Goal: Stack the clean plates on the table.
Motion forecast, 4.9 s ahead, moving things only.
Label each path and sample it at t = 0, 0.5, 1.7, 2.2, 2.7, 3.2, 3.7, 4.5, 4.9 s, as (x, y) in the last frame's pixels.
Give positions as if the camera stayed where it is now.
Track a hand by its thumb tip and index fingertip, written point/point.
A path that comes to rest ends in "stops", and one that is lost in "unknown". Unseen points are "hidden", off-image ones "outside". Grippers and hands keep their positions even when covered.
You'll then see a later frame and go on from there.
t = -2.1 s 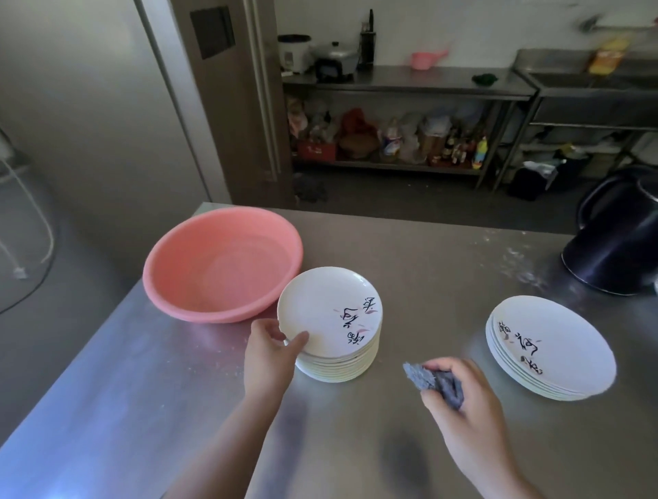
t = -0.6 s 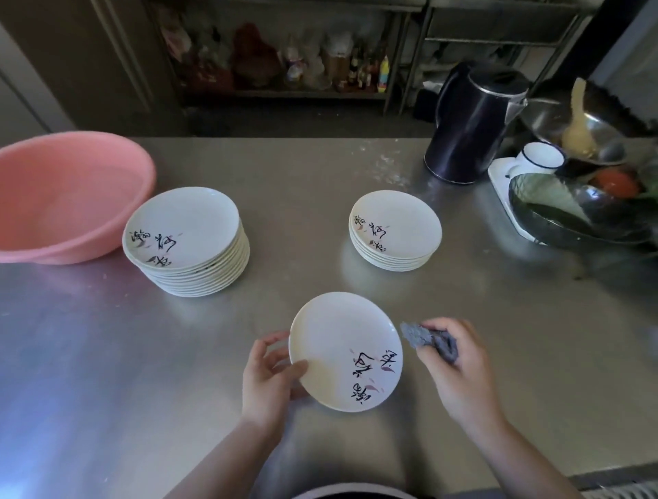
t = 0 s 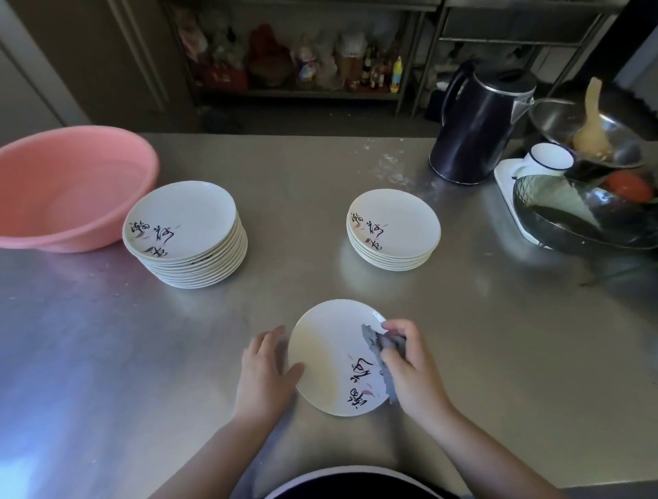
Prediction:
white plate with black calligraphy: (342, 357) (345, 356) (346, 359) (340, 347) (345, 349) (341, 346) (341, 339) (336, 338) (329, 324)
gray cleaning cloth: (383, 351) (348, 350) (340, 309) (362, 317) (353, 313) (365, 328) (372, 341) (348, 373) (356, 345)
left hand: (299, 370)/(285, 330) (301, 363)/(301, 326) (316, 399)/(332, 334) (333, 405)/(322, 360) (324, 403)/(335, 325) (327, 398)/(337, 325) (344, 392)/(333, 325) (332, 370)/(328, 341) (310, 329)/(317, 312)
right hand: (380, 343)/(379, 329) (350, 349)/(347, 323) (351, 327)/(339, 307) (385, 334)/(364, 322) (373, 320)/(351, 313) (386, 330)/(364, 332) (388, 347)/(372, 341) (355, 400)/(348, 376) (351, 356)/(349, 340)

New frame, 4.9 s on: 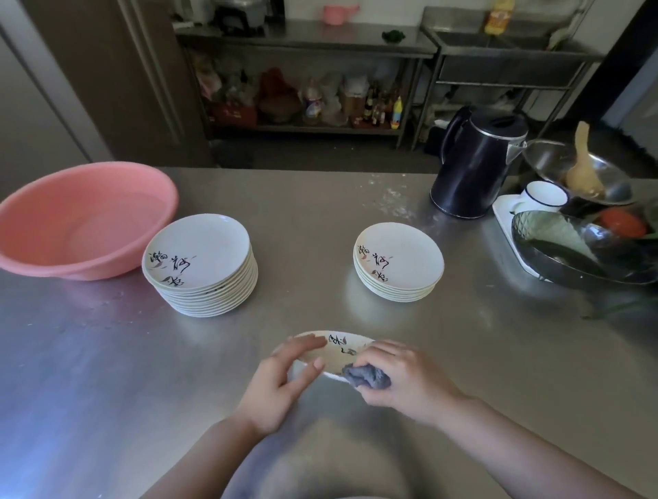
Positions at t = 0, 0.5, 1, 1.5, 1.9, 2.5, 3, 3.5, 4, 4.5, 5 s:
white plate with black calligraphy: (339, 355) (351, 293) (347, 284) (337, 283) (333, 287) (330, 291) (330, 285) (338, 275) (326, 270) (305, 207) (292, 160)
gray cleaning cloth: (366, 377) (421, 270) (435, 268) (429, 258) (392, 220) (334, 210) (337, 202) (361, 195) (338, 192) (396, 207) (327, 227)
left hand: (322, 360)/(327, 342) (319, 324)/(295, 260) (313, 317)/(285, 240) (307, 304)/(293, 234) (311, 305)/(292, 233) (306, 303)/(290, 231) (308, 296)/(290, 223) (301, 263)/(297, 207) (292, 260)/(286, 205) (263, 206)/(235, 159) (256, 173)/(222, 127)
right hand: (361, 387)/(358, 371) (397, 289)/(384, 267) (408, 258)/(397, 246) (442, 223)/(426, 233) (373, 224)/(371, 205) (339, 224)/(324, 216) (341, 215)/(325, 209) (358, 202)/(342, 190) (344, 202)/(328, 196) (392, 212)/(382, 197) (314, 241)/(309, 225)

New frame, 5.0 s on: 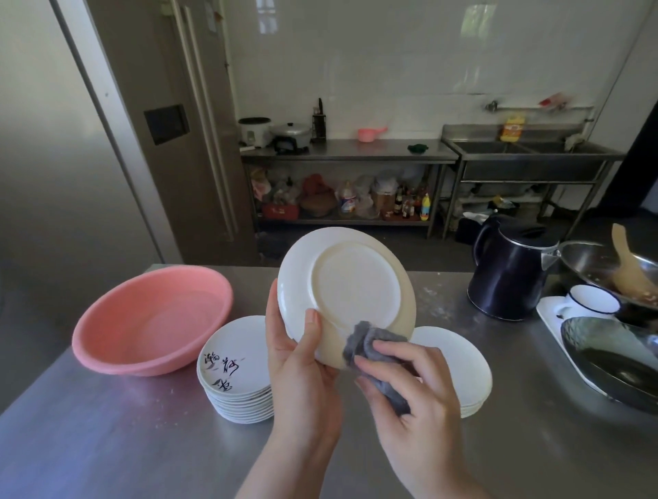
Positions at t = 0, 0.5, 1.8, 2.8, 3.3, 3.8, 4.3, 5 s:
white plate with black calligraphy: (347, 297) (351, 298) (366, 352) (378, 370) (394, 359) (421, 373) (443, 359) (442, 365)
gray cleaning cloth: (376, 356) (349, 352) (413, 331) (459, 368) (440, 392) (487, 396) (535, 403) (521, 407)
left hand: (317, 309)/(292, 272) (319, 312)/(301, 274) (331, 350)/(321, 301) (343, 358)/(328, 320) (379, 361)/(354, 337) (400, 388)/(377, 351) (429, 382)/(409, 344) (439, 400)/(403, 353)
right hand: (365, 368)/(360, 354) (356, 369)/(342, 357) (411, 341)/(402, 325) (416, 388)/(425, 365) (406, 398)/(418, 387) (456, 409)/(474, 385) (526, 399)/(520, 392) (519, 405)/(509, 395)

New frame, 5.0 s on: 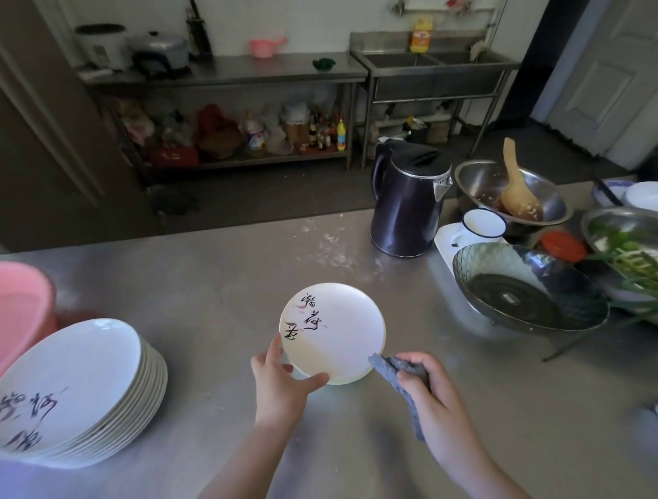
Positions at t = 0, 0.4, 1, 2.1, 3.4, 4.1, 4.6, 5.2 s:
white plate with black calligraphy: (64, 385) (64, 385) (78, 381) (80, 370) outside stops
gray cleaning cloth: (402, 378) (366, 388) (128, 429) (128, 442) outside (292, 495) outside (284, 459)
left hand: (327, 376)/(288, 328) (295, 388)/(261, 348) (7, 447)/outside outside outside outside/(248, 483) outside/(249, 479) outside/(285, 489)
right hand: (400, 377)/(391, 364) (346, 399)/(343, 383) (110, 457)/(101, 424) (108, 462)/(100, 440) outside outside/(284, 490) outside (305, 496)/(279, 474)

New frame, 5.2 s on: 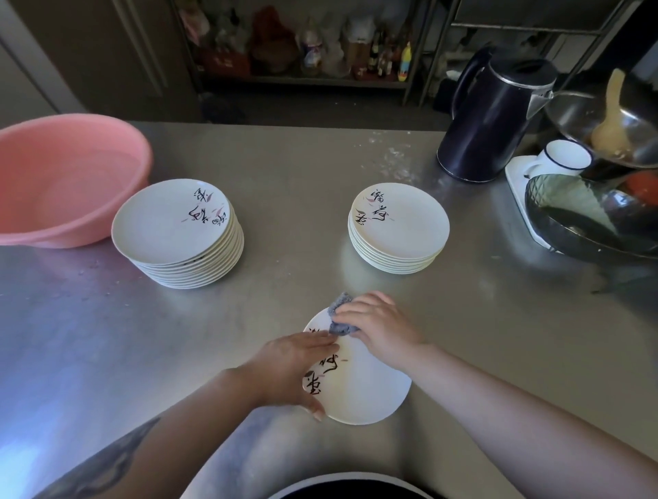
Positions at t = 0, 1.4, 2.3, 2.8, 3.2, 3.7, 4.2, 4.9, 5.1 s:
white plate with black calligraphy: (356, 364) (338, 340) (335, 335) (336, 335) (337, 334) (331, 334) (320, 312) (304, 223) (297, 227)
gray cleaning cloth: (342, 316) (371, 324) (367, 346) (370, 328) (362, 353) (340, 368) (343, 328) (411, 251) (406, 252)
left hand: (329, 409)/(342, 335) (362, 399)/(334, 345) (360, 387)/(329, 323) (323, 392)/(320, 312) (341, 392)/(319, 316) (326, 396)/(314, 351) (317, 341)/(313, 302) (280, 286)/(235, 213) (267, 273)/(216, 194)
right hand: (356, 346)/(338, 324) (384, 337)/(364, 327) (383, 354)/(359, 346) (391, 335)/(365, 337) (373, 371)/(354, 364) (332, 392)/(338, 381) (342, 330)/(338, 332) (377, 206)/(373, 192) (386, 195)/(370, 187)

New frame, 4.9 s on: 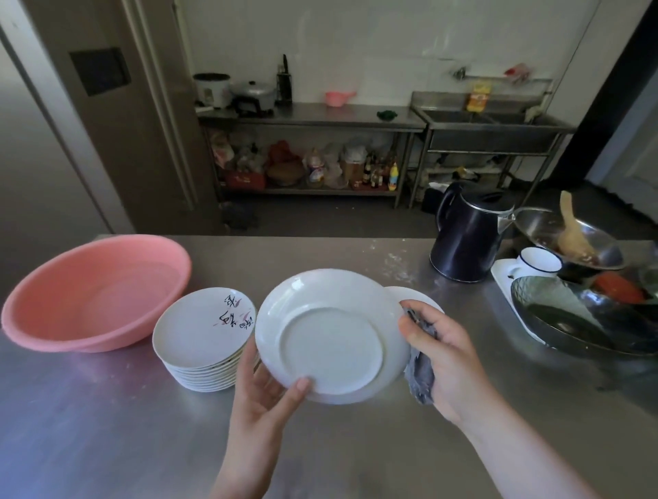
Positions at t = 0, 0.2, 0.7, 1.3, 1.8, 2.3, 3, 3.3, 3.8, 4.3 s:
white plate with black calligraphy: (333, 336) (328, 340) (325, 325) (336, 354) (340, 359) (330, 337) (296, 275) (300, 268) (308, 281) (323, 308)
gray cleaning cloth: (419, 360) (415, 359) (425, 331) (377, 281) (303, 299) (367, 260) (337, 321) (326, 321) (331, 322) (358, 280)
left hand: (312, 391)/(278, 328) (306, 380)/(270, 316) (296, 351)/(271, 281) (323, 375)/(298, 302) (328, 359)/(310, 295) (303, 349)/(284, 281) (282, 297)/(237, 261) (268, 282)/(236, 250) (255, 285)/(247, 250) (283, 315)/(270, 269)
right hand: (390, 324)/(386, 312) (395, 313)/(382, 305) (420, 290)/(394, 300) (356, 289)/(357, 267) (292, 316)/(285, 300) (361, 267)/(350, 242) (324, 336)/(330, 306) (324, 338)/(317, 306) (328, 332)/(334, 298) (347, 288)/(352, 259)

